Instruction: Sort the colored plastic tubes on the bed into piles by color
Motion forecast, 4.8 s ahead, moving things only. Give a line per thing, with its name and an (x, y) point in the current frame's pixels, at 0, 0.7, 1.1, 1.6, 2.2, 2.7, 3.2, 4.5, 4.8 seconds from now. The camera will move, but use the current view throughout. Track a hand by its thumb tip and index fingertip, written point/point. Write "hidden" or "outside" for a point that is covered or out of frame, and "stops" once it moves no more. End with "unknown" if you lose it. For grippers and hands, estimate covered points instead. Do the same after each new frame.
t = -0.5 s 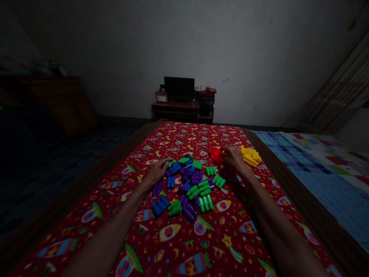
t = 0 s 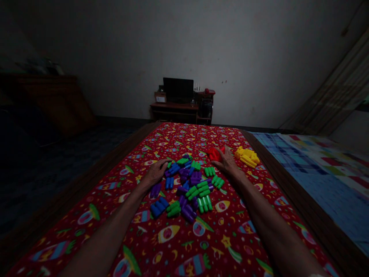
green tube block: (210, 172) (210, 172) (210, 172) (210, 172) (210, 172) (228, 166) (263, 177) (263, 177) hidden
green tube block: (203, 189) (203, 189) (203, 189) (203, 189) (203, 189) (203, 189) (203, 189) (238, 172) hidden
right hand: (212, 162)/(216, 149) (208, 156)/(210, 148) (209, 151)/(213, 144) (217, 147)/(221, 143) (213, 147)/(213, 143) (227, 170)/(223, 165) (225, 179)/(222, 170) (237, 175)/(230, 167) (240, 172)/(235, 165)

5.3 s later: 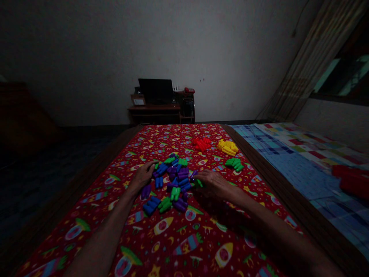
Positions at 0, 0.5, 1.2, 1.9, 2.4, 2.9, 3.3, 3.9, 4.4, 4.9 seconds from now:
green tube block: (198, 182) (240, 166) hidden hidden hidden hidden hidden hidden hidden hidden
green tube block: (175, 194) (175, 194) (208, 174) (228, 162) hidden hidden hidden hidden hidden hidden
green tube block: (183, 162) (183, 162) (183, 162) (183, 162) (205, 157) (226, 153) (237, 161) hidden hidden hidden
green tube block: (170, 161) (170, 161) (170, 161) (170, 161) (170, 161) (170, 161) (170, 161) (165, 161) (209, 154) hidden
right hand: (199, 190)/(193, 182) (239, 160)/(238, 158) (173, 200)/(165, 198) (230, 170)/(223, 163) (179, 163)/(176, 162) (227, 151)/(223, 148) (239, 153)/(236, 154) (170, 162)/(166, 163) (209, 152)/(208, 156) (225, 156)/(224, 158)

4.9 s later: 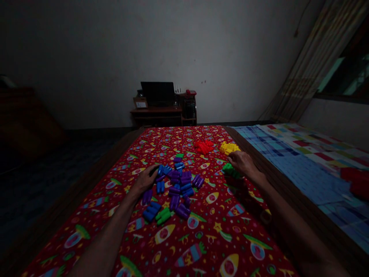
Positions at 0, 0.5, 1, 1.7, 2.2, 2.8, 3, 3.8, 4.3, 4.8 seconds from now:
green tube block: (179, 155) (179, 156) (216, 152) hidden hidden hidden hidden hidden hidden hidden
green tube block: (157, 171) (156, 170) (155, 171) (155, 167) (201, 170) hidden hidden hidden hidden hidden
green tube block: (163, 215) (163, 215) (163, 215) (163, 215) (163, 215) (163, 215) (162, 217) (240, 173) (238, 171) hidden
left hand: (159, 170)/(161, 167) (160, 171)/(161, 166) (160, 170)/(161, 166) (158, 165)/(157, 163) (184, 165)/(184, 159) (152, 169)/(156, 167) stops
right hand: (228, 159)/(227, 161) (181, 159)/(176, 158) (215, 157)/(214, 153) (220, 159)/(219, 163) (204, 174)/(201, 170) (211, 184)/(209, 181) (170, 220)/(169, 216) (240, 173)/(243, 176) (250, 176)/(252, 173) (193, 167)/(191, 161)

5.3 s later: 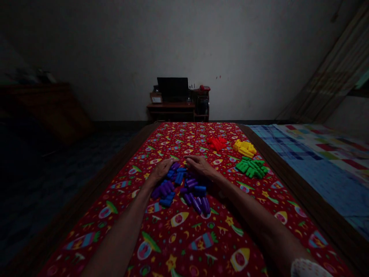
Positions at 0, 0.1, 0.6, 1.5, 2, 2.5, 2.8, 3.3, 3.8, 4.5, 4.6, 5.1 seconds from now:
purple tube block: (191, 183) (191, 182) (192, 179) (219, 155) (219, 155) (219, 155) (219, 155) hidden hidden hidden hidden hidden
purple tube block: hidden hidden hidden (203, 184) (214, 160) (215, 161) (215, 161) hidden hidden hidden hidden hidden
purple tube block: hidden hidden (180, 193) (180, 193) (180, 193) (180, 193) (179, 189) (215, 159) (216, 159) hidden hidden hidden
purple tube block: (187, 198) (187, 198) (187, 198) (187, 198) (187, 198) (187, 198) (187, 198) (187, 198) (177, 192) (213, 153) (212, 155) (216, 158)
right hand: (186, 160)/(182, 162) (189, 165)/(187, 166) (189, 180)/(185, 174) (207, 180)/(203, 178) (214, 163)/(210, 154) (185, 205)/(182, 194) (188, 195)/(183, 194) (215, 160)/(212, 153) (177, 209)/(173, 201) (214, 152)/(212, 152) (214, 152)/(213, 154) (208, 211)/(199, 203)

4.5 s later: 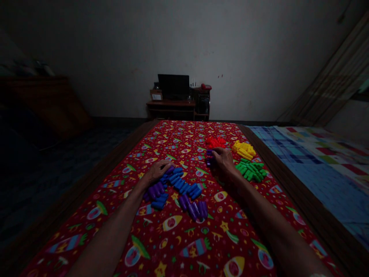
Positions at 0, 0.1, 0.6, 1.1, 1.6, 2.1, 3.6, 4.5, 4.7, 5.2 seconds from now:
purple tube block: (201, 209) (201, 209) (198, 208) (212, 160) (213, 162) (214, 160) hidden hidden hidden hidden
purple tube block: (184, 202) (184, 202) (184, 202) (184, 202) (184, 202) hidden (181, 202) (213, 160) hidden hidden
purple tube block: (170, 169) (170, 169) (170, 169) (170, 169) (170, 169) (170, 169) (170, 169) (170, 169) (170, 169) (193, 157)
left hand: (173, 164)/(174, 169) (173, 164)/(174, 169) (173, 164)/(174, 168) (173, 164)/(174, 169) (173, 165)/(173, 169) (172, 164)/(174, 168) (172, 164)/(174, 168) (168, 161)/(172, 162) (160, 157)/(164, 151) (164, 159)/(168, 158)
right hand: (212, 152)/(209, 153) (212, 152)/(210, 154) (202, 215)/(193, 206) (216, 164)/(209, 160) (214, 160)/(209, 157) (190, 216)/(178, 209) (184, 207)/(180, 205) (212, 154)/(206, 153) (177, 174)/(171, 171) (193, 160)/(189, 159)

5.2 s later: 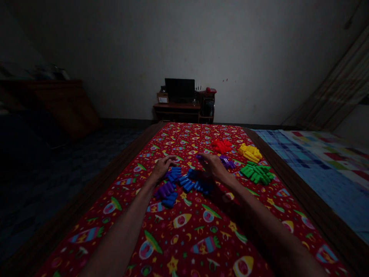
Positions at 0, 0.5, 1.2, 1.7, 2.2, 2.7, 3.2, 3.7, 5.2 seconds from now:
purple tube block: (201, 158) (224, 161) hidden hidden hidden hidden hidden hidden hidden
purple tube block: (169, 186) (169, 186) (212, 161) (225, 161) hidden hidden hidden hidden hidden
purple tube block: hidden hidden hidden hidden (178, 171) (189, 163) (218, 161) (224, 161) hidden
blue tube block: (175, 172) (175, 172) (175, 172) (175, 172) (181, 164) stops
blue tube block: hidden hidden hidden (173, 178) (170, 168) (169, 169) (168, 170) stops
left hand: (173, 160)/(176, 159) (168, 175)/(163, 176) (199, 169)/(200, 165) (170, 174)/(171, 173) (170, 172)/(172, 167) (191, 168)/(188, 167) (184, 168)/(183, 163) (166, 154)/(167, 153) (170, 163)/(175, 163)
right hand: (201, 161)/(197, 160) (228, 157)/(231, 164) (215, 162)/(210, 161) (238, 163)/(233, 161) (222, 161)/(220, 165) (213, 162)/(209, 157) (220, 161)/(214, 160) (194, 180)/(191, 182) (172, 192)/(170, 188)

